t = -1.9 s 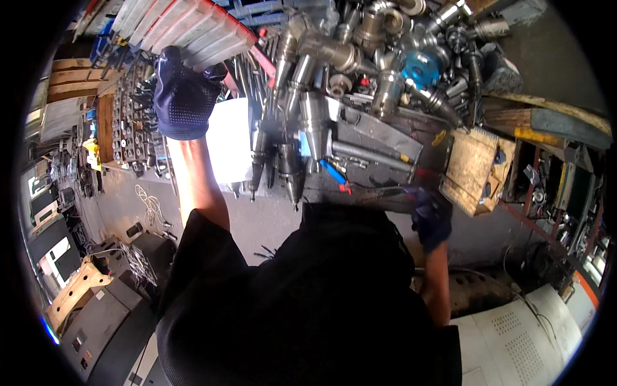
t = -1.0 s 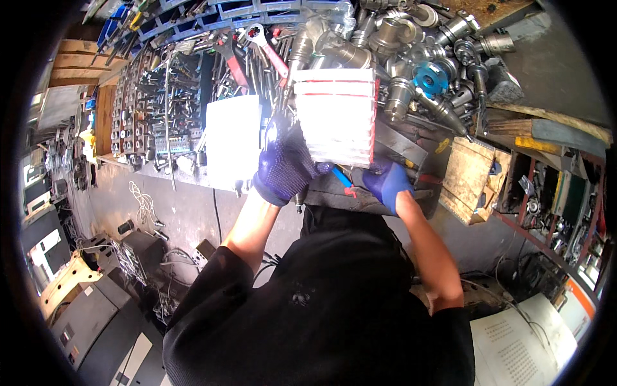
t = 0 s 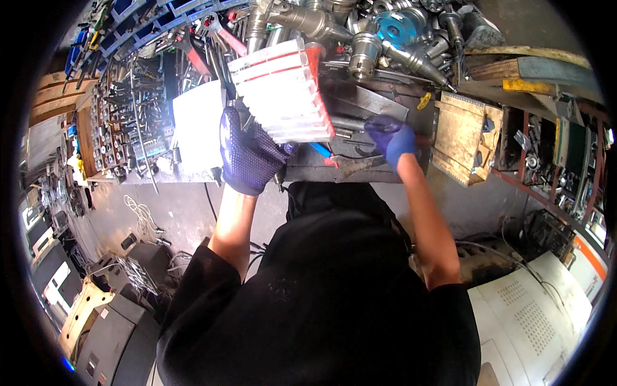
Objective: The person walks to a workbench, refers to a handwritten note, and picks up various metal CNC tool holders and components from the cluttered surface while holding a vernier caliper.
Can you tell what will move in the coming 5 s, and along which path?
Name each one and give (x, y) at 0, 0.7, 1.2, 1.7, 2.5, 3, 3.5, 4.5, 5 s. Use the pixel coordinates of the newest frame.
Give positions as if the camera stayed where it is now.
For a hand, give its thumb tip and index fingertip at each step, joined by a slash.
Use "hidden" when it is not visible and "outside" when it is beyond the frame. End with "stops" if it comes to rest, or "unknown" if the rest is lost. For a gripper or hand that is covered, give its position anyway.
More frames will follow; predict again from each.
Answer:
red and clear plastic tool case: (282, 92) (332, 100) (378, 139) (376, 147) (386, 166) (399, 159) (408, 164) (415, 166) (410, 162)
slim steel tool with cylindrical shank: hidden hidden (428, 150) (399, 178) hidden hidden hidden hidden hidden
left hand: (229, 112)/(266, 95) (243, 108)/(307, 91) (338, 167)/(355, 143) (343, 153)/(352, 119) (351, 163)/(364, 140) (346, 136)/(359, 109) (314, 67)/(298, 49) (300, 46)/(295, 38) (339, 55)/(298, 20)
right hand: (368, 128)/(370, 121) (360, 151)/(366, 145) (437, 142)/(427, 145) (403, 178)/(402, 167) (425, 167)/(426, 145) (419, 177)/(418, 166) (432, 180)/(428, 170) stops

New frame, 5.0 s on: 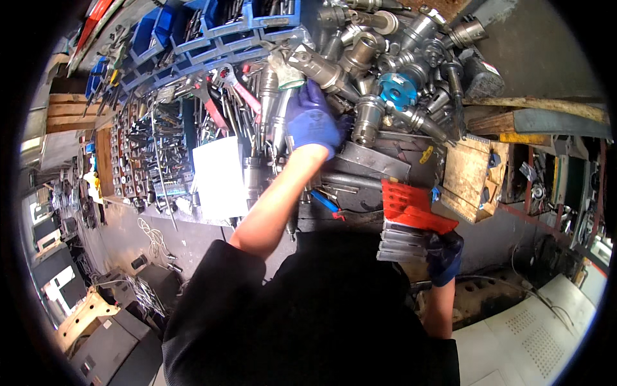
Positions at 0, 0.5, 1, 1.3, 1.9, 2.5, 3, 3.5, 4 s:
red and clear plastic tool case: (410, 218) (407, 221) (425, 226) (422, 218) (423, 220) stops
short bronze-tinted tool holder: (335, 104) (329, 103) (321, 102) (338, 42) (373, 75) stops
left hand: (347, 115)/(307, 80) (352, 104)/(308, 76) (339, 108)/(303, 80) (353, 58)/(326, 15) (330, 122)/(333, 119) (342, 113)/(342, 111) (346, 112)/(345, 106) (317, 116)/(323, 107) (375, 239)/(392, 228)
right hand: (429, 235)/(425, 229) (427, 237)/(424, 230) (440, 243)/(438, 238) (438, 235)/(433, 229) (438, 237)/(435, 232) (437, 240)/(434, 230) (437, 244)/(435, 236) (435, 239)/(432, 235) (428, 229)/(430, 215)

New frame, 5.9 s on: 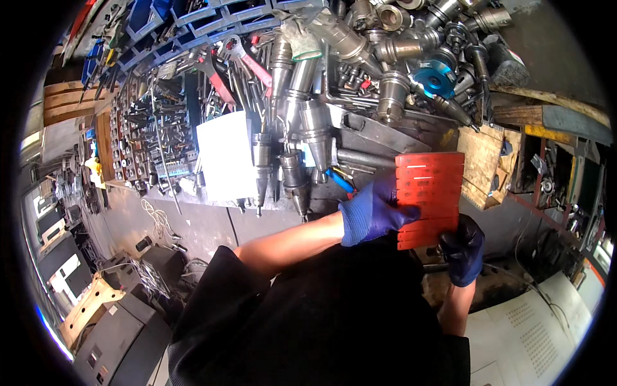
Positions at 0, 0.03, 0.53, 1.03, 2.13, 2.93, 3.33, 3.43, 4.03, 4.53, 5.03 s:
red and clear plastic tool case: (428, 200) (429, 200) (289, 55) hidden hidden hidden hidden hidden hidden hidden hidden
slim steel tool with cylindrical shank: hidden hidden hidden hidden (441, 235) (437, 211) (438, 205) (440, 207) (455, 191) hidden hidden
left hand: (419, 214)/(431, 187) (419, 214)/(432, 186) (280, 82)/(277, 62) unknown
right hand: (444, 233)/(445, 213) (443, 232)/(445, 212) (466, 209)/(450, 185) (471, 209)/(463, 187) (482, 218)/(485, 199) (441, 208)/(442, 196) (463, 204)/(448, 198) (461, 203)/(449, 196) (479, 193)/(467, 182) (450, 170)/(455, 157) (447, 173)/(455, 159)

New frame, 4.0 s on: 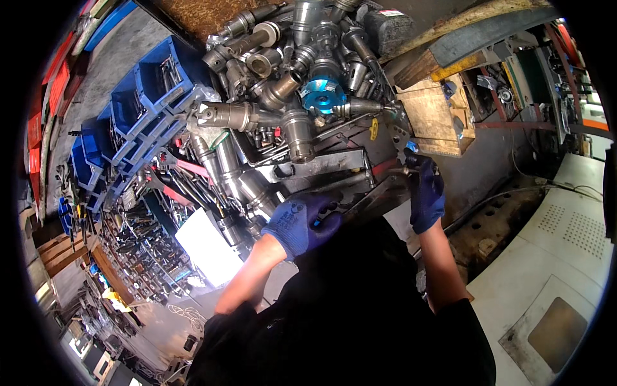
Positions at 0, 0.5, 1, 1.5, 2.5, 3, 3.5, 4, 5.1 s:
left hand: (334, 218)/(335, 198) (336, 219)/(337, 197) (337, 219)/(333, 199) (340, 218)/(337, 194) (342, 215)/(336, 199) (343, 220)/(338, 200) (316, 202)/(320, 184) (224, 115)/(205, 100) (267, 116)/(253, 90)
right hand: (428, 160)/(413, 156) (391, 156)/(390, 141) (391, 159)/(391, 142) (392, 158)/(389, 149) (396, 158)/(392, 148) (397, 158)/(394, 149) (399, 157)/(395, 149) (400, 160)/(395, 148) (394, 163)/(392, 150)

